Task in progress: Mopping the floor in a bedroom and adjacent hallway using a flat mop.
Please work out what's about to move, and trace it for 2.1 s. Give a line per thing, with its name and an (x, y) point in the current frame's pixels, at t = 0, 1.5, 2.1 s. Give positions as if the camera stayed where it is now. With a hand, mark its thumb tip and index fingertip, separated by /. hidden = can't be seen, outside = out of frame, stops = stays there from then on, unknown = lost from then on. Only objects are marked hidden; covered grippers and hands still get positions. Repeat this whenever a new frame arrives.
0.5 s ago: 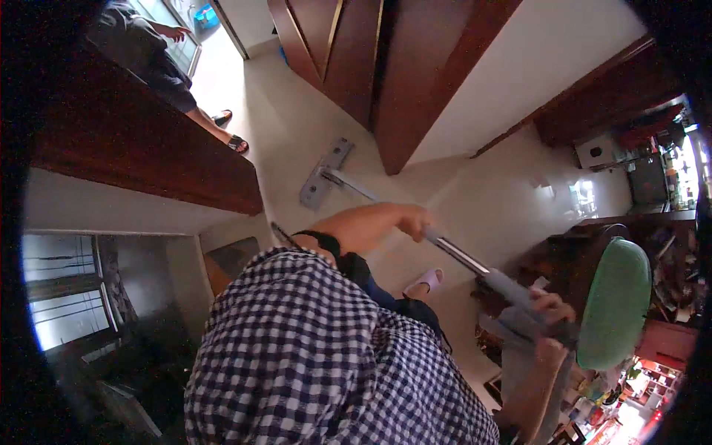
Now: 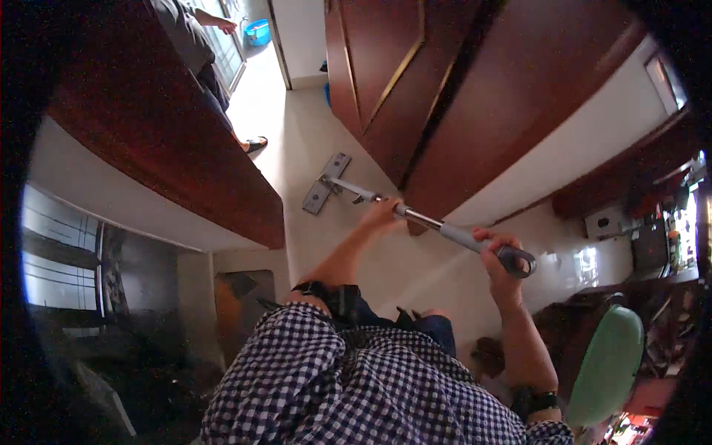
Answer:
gray flat mop with metal handle: (398, 208) (280, 61) (250, 70)
left hand: (402, 224)/(400, 210) (286, 77)/(287, 77) (260, 82)/(260, 78)
right hand: (483, 254)/(492, 251) (280, 47)/(283, 40) (250, 72)/(248, 69)

